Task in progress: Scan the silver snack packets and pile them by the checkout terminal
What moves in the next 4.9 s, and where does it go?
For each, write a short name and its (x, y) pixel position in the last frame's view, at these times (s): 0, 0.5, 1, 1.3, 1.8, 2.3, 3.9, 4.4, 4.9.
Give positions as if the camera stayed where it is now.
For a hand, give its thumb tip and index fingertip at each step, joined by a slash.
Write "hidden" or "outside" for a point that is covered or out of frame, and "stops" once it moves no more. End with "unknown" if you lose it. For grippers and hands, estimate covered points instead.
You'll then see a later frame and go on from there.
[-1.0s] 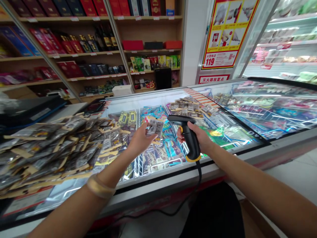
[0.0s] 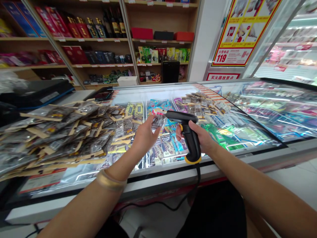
black and yellow barcode scanner: (190, 138) (174, 135) (167, 139) (185, 132) (233, 127) (230, 131) (196, 137) (164, 142) (210, 129)
silver snack packet: (158, 121) (125, 110) (117, 123) hidden hidden hidden hidden hidden hidden
silver snack packet: hidden hidden hidden hidden (191, 109) (180, 108) (129, 108) (116, 123) hidden
left hand: (160, 128)/(157, 117) (125, 114)/(121, 101) (119, 129)/(119, 125) (143, 124)/(144, 117) (196, 110)/(184, 111) (182, 111)/(179, 111) (125, 111)/(121, 98) (113, 128)/(114, 128) (155, 112)/(154, 108)
right hand: (190, 121)/(181, 134) (173, 118)/(165, 132) (164, 122)/(159, 137) (185, 114)/(176, 128) (238, 112)/(225, 122) (235, 115)/(224, 126) (192, 118)/(186, 132) (157, 124)/(155, 137) (211, 112)/(201, 124)

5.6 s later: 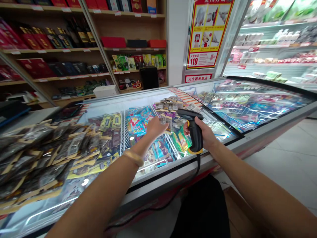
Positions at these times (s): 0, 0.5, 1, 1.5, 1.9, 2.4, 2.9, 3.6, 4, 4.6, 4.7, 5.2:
black and yellow barcode scanner: (195, 132) (175, 148) (174, 150) (160, 141) (137, 150) (155, 137) (204, 111) (197, 115) (197, 130) (176, 130) (175, 128) (167, 131)
silver snack packet: (166, 123) (146, 134) (147, 135) (109, 126) (75, 144) hidden hidden hidden hidden hidden hidden hidden
bunch of silver snack packets: (176, 106) (176, 106) (176, 106) (176, 106) (176, 106) (176, 106) (179, 103) (177, 113) (170, 128) (134, 140) stops
silver snack packet: hidden hidden hidden hidden hidden hidden hidden hidden hidden (146, 134) (145, 134) (135, 123)
left hand: (168, 124)/(161, 123) (148, 139)/(143, 137) (149, 140)/(144, 137) (110, 128)/(101, 117) (72, 148)/(75, 144) (97, 132)/(102, 122) (172, 100)/(169, 95) (176, 110)/(174, 106) (166, 121)/(160, 113) (151, 142)/(143, 133) (149, 141)/(142, 135) (136, 131)/(131, 129)
right hand: (194, 117)/(189, 128) (171, 131)/(165, 145) (170, 132)/(166, 147) (157, 124)/(152, 137) (132, 132)/(130, 145) (153, 121)/(148, 133) (207, 97)/(198, 108) (197, 102)/(192, 111) (197, 117)/(191, 126) (175, 116)/(171, 126) (175, 114)/(170, 124) (168, 113)/(161, 125)

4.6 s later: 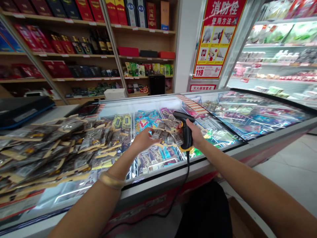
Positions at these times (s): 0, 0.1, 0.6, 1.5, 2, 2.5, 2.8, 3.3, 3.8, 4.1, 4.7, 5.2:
black and yellow barcode scanner: (186, 131) (186, 130) (179, 131) (175, 134) (142, 148) (144, 147) (166, 134) (183, 134) (182, 138) (180, 140) (173, 136) (139, 144)
silver snack packet: (158, 134) (156, 134) (149, 123) (138, 118) (83, 135) hidden hidden hidden hidden hidden hidden hidden
silver snack packet: hidden hidden hidden hidden hidden hidden hidden (157, 135) (149, 125) (153, 126) (133, 119) (87, 136)
left hand: (162, 141)/(154, 133) (160, 140)/(153, 135) (150, 130)/(146, 128) (136, 127)/(132, 112) (92, 142)/(87, 138) (102, 141)/(94, 132) (125, 132)/(121, 124) (162, 138)/(150, 137) (150, 131)/(147, 124) (154, 134)/(151, 125) (133, 126)/(126, 111) (96, 139)/(87, 140)
right hand: (187, 118)/(181, 128) (187, 117)/(181, 126) (182, 116)/(174, 126) (175, 120)/(168, 130) (139, 132)/(134, 145) (142, 131)/(138, 143) (167, 119)/(159, 130) (185, 121)/(176, 130) (184, 125)/(175, 134) (180, 128)/(174, 138) (174, 122)/(166, 133) (135, 128)/(132, 141)

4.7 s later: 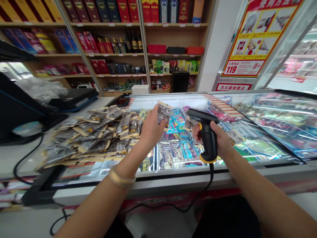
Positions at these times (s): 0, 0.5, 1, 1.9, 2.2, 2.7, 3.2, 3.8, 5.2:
black and yellow barcode scanner: (208, 136) (170, 138) (177, 136) (217, 132) (215, 137) (214, 139) (201, 137) (174, 144) (241, 155)
silver snack packet: (163, 113) (125, 124) hidden hidden hidden hidden hidden hidden hidden
silver snack packet: hidden hidden hidden (181, 123) (178, 111) (180, 112) (157, 106) (115, 116) hidden
left hand: (163, 120)/(158, 105) (132, 127)/(124, 127) (137, 120)/(132, 116) (178, 119)/(176, 123) (174, 111)/(172, 116) (175, 111)/(174, 117) (148, 107)/(147, 104) (122, 119)/(122, 117) (199, 130)/(198, 123)
right hand: (210, 121)/(198, 132) (169, 122)/(163, 134) (177, 119)/(169, 131) (219, 117)/(209, 127) (215, 122)/(207, 132) (211, 124)/(204, 134) (202, 121)/(193, 132) (173, 129)/(167, 140) (247, 142)/(230, 148)

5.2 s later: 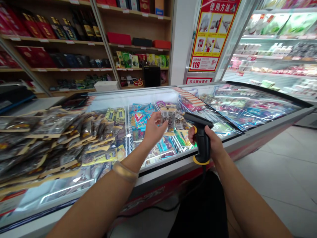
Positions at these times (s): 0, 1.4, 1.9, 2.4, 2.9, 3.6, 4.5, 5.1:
black and yellow barcode scanner: (202, 139) (149, 133) (132, 141) (189, 128) (190, 134) (190, 136) (168, 129) (133, 135)
silver snack packet: (168, 120) (77, 101) (37, 117) hidden hidden hidden hidden hidden
silver snack packet: hidden hidden hidden hidden (161, 128) (162, 118) (110, 100) (27, 119)
left hand: (168, 122)/(166, 116) (73, 99)/(64, 90) (52, 114)/(59, 116) (154, 121)/(147, 120) (165, 133)/(155, 131) (163, 126)/(157, 123) (115, 109)/(101, 91) (39, 118)/(48, 117)
right hand: (205, 126)/(194, 134) (149, 116)/(142, 128) (127, 125)/(124, 137) (191, 116)/(182, 124) (192, 121)/(184, 129) (192, 124)/(183, 132) (170, 115)/(161, 126) (129, 118)/(125, 131)

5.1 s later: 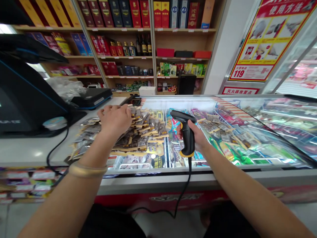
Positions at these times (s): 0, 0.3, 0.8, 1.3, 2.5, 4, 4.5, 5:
black and yellow barcode scanner: (187, 134) (206, 131) (244, 132) (240, 136) (236, 137) (281, 143) (284, 147) (248, 144)
silver snack packet: hidden hidden (209, 124) (195, 128) (193, 109) hidden hidden hidden
silver snack packet: hidden hidden hidden hidden hidden (225, 126) (245, 135) (199, 123)
left hand: (130, 110)/(131, 109) (155, 106)/(154, 99) (208, 122)/(203, 112) (198, 131)/(192, 125) (187, 115)/(187, 103) (225, 129)/(223, 124) (248, 143)/(237, 132) (201, 129)/(196, 125)
right hand: (188, 119)/(180, 129) (210, 117)/(199, 126) (252, 119)/(236, 127) (246, 122)/(231, 129) (239, 123)/(227, 132) (290, 129)/(268, 136) (295, 135)/(272, 140) (253, 131)/(238, 138)

